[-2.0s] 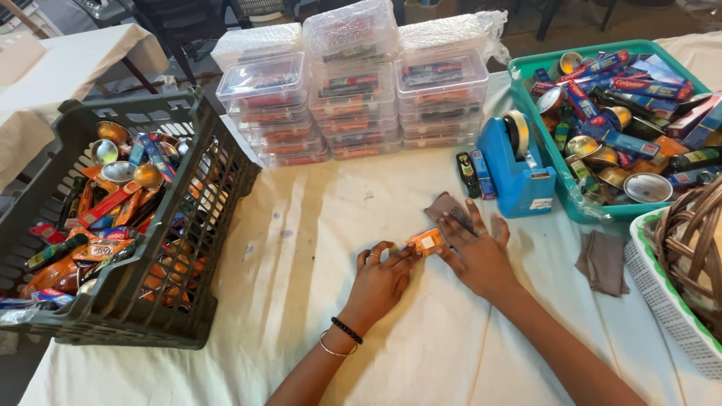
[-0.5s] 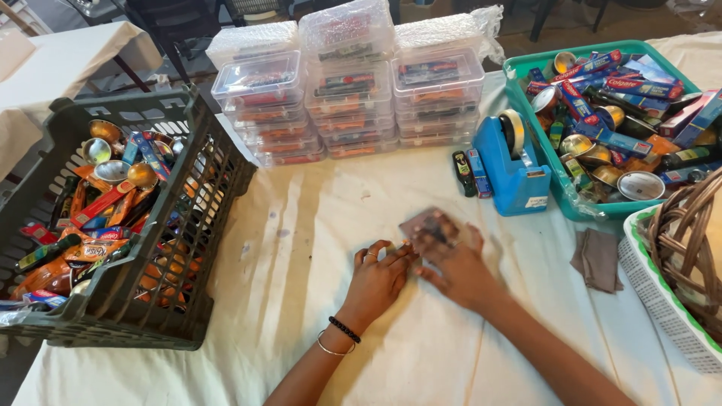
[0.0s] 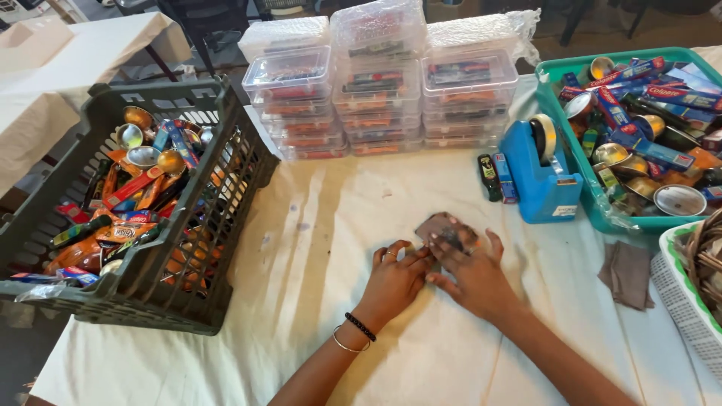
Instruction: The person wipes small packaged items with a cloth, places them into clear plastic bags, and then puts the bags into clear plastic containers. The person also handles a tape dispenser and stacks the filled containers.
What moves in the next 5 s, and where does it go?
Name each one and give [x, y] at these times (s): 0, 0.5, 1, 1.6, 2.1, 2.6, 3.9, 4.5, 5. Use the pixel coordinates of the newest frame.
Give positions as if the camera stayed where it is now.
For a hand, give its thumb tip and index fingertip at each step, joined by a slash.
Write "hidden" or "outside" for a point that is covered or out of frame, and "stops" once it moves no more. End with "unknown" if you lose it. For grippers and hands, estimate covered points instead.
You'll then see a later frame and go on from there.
small orange packet: [430, 247] [432, 247] [434, 247] [444, 246] [439, 246] [446, 245] [435, 251] [441, 246] [448, 259]
stained brown wiping cloth: [441, 231] [443, 229] [447, 223] [465, 216] [454, 220] [463, 215] [438, 229] [458, 228] [461, 239]
left hand: [421, 277]/[433, 260] [420, 274]/[433, 258] [422, 273]/[434, 259] [422, 274]/[434, 258] [422, 274]/[437, 257] [424, 273]/[435, 256] [424, 272]/[438, 256] [427, 273]/[433, 256] [449, 274]/[445, 240]
right hand: [433, 276]/[433, 244] [433, 272]/[435, 243] [442, 262]/[438, 237] [459, 254]/[455, 228] [449, 262]/[443, 233] [461, 253]/[455, 226] [452, 260]/[444, 241] [477, 248]/[468, 237] [471, 250]/[464, 234]

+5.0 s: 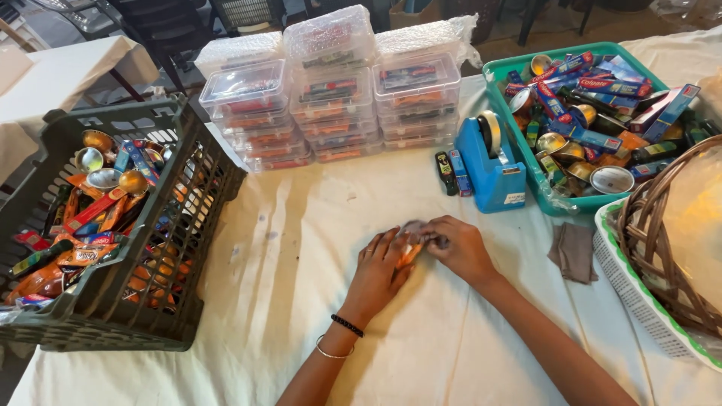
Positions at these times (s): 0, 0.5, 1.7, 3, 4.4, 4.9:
small orange packet: [408, 253] [403, 251] [393, 259] [401, 249] [397, 261] [417, 259]
stained brown wiping cloth: [420, 232] [429, 217] [416, 246] [430, 251] [412, 266] [442, 247]
left hand: [410, 267]/[404, 235] [402, 265]/[395, 227] [403, 263]/[381, 217] [392, 250]/[390, 254] [399, 264]/[398, 262] [401, 264]/[401, 260]
right hand: [430, 242]/[422, 228] [441, 218]/[437, 207] [438, 245]/[427, 237] [428, 254]/[427, 246] [413, 279]/[404, 262] [436, 246]/[431, 234]

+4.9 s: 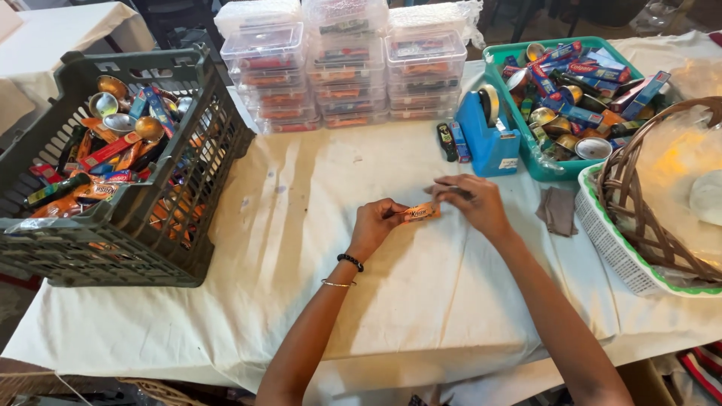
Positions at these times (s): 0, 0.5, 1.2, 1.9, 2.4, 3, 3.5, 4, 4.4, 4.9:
small orange packet: [420, 212] [411, 215] [412, 213] [411, 200] [422, 205] [423, 196] [429, 185] [433, 197] [442, 207] [444, 215]
stained brown wiping cloth: [447, 194] [425, 216] [432, 214] [433, 206] [438, 197] [441, 187] [429, 196] [439, 192] [459, 193] [458, 195]
left hand: [405, 216]/[405, 213] [405, 215]/[407, 213] [406, 215]/[407, 213] [398, 201]/[400, 202] [412, 210]/[412, 210] [409, 207]/[404, 199] [416, 217]/[414, 214] [419, 218]/[416, 219] [431, 227]/[431, 222] [429, 234]/[429, 231]
right hand: [442, 193]/[438, 183] [432, 211]/[426, 207] [431, 212]/[424, 200] [434, 193]/[425, 186] [445, 180]/[430, 191] [446, 177]/[428, 178] [418, 193]/[414, 191] [427, 199]/[423, 192] [455, 176]/[441, 192] [456, 173]/[443, 187]

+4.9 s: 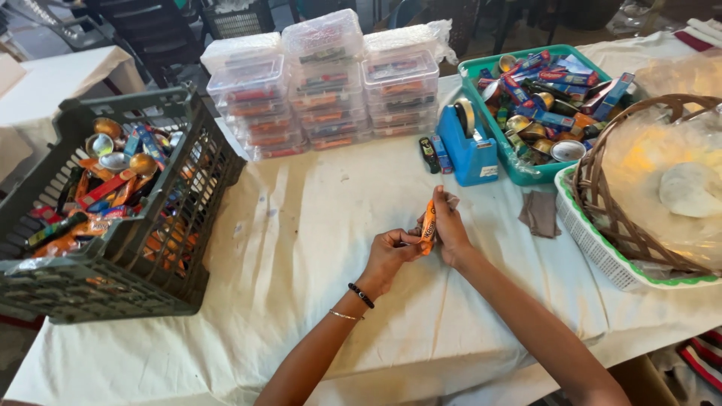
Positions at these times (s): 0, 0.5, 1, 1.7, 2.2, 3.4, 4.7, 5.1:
small orange packet: [429, 227] [418, 205] [432, 184] [432, 184] [432, 184] [432, 184] [431, 180] [429, 192]
stained brown wiping cloth: [447, 205] [481, 192] [492, 194] stops
small clear plastic bag: hidden hidden hidden hidden [696, 130] [482, 136] [358, 196] [367, 202]
round white stone: [689, 189] [689, 189] [672, 177] [720, 169] outside [674, 182] stops
left hand: [420, 246]/[420, 243] [405, 213]/[404, 211] [616, 195]/[629, 178] [647, 196]/[647, 186] [647, 144]/[641, 137] [471, 168]/[472, 139] [362, 243]/[370, 226] [367, 234]/[367, 226]
right hand: [440, 185]/[430, 199] [462, 192]/[484, 172] [647, 188]/[673, 162] [691, 175]/outside [702, 175]/outside outside [444, 182]/[440, 182] [436, 205]/[434, 189]

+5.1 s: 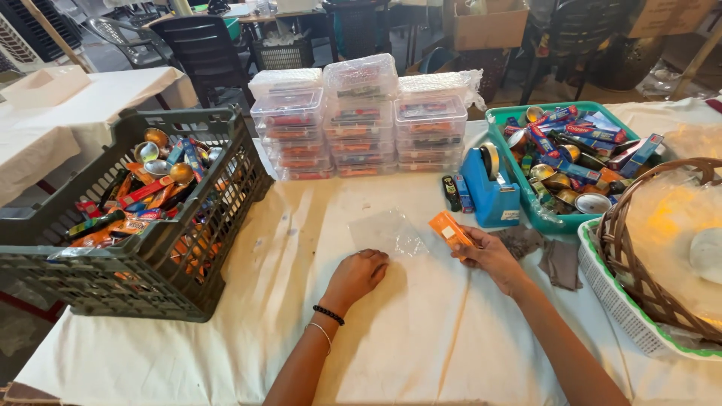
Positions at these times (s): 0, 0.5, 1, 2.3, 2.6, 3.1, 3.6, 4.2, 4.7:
small orange packet: [450, 231] [442, 245] [441, 249] [422, 268] [415, 267] [390, 252] [375, 242] [385, 238] [382, 241]
small clear plastic bag: [387, 235] [390, 237] [394, 239] [396, 243] [393, 245] [388, 241] [392, 239] [398, 245] [397, 249]
left hand: [384, 267]/[384, 259] [388, 265]/[388, 262] [388, 260]/[386, 262] [399, 269]/[403, 265] [403, 271]/[406, 266] [403, 271]/[406, 266] [401, 275]/[407, 264] [377, 261]/[366, 236] [376, 264]/[365, 241]
right hand: [455, 246]/[453, 229] [448, 256]/[447, 239] [448, 262]/[446, 245] [442, 271]/[429, 260] [436, 274]/[422, 267] [421, 279]/[417, 272] [403, 291]/[412, 273] [399, 285]/[399, 262] [401, 284]/[404, 260]

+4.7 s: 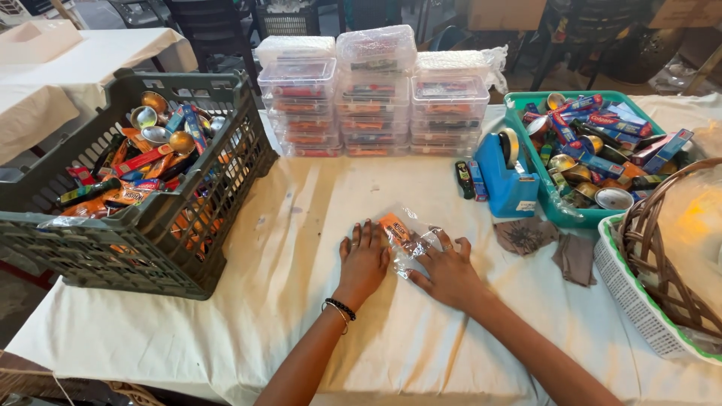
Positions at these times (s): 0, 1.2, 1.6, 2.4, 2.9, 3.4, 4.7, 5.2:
small clear plastic bag: [408, 237] [410, 236] [413, 235] [411, 237] [412, 236] [414, 234] [400, 227] [392, 223]
small blue and red Colgate box: [477, 180] [477, 180] [477, 175] [481, 226] [491, 226] [488, 230] [457, 245] [436, 239]
left hand: [386, 251]/[375, 227] [388, 251]/[380, 227] [387, 253]/[379, 228] [386, 253]/[380, 228] [387, 253]/[382, 227] [398, 254]/[392, 229] [419, 268]/[414, 236] [415, 264]/[416, 236]
right hand: [412, 273]/[416, 248] [451, 263]/[440, 256] [472, 204]/[474, 181] [478, 258]/[484, 245] [505, 243]/[509, 233] [508, 241]/[510, 229] [481, 262]/[480, 248] [450, 268]/[453, 260]

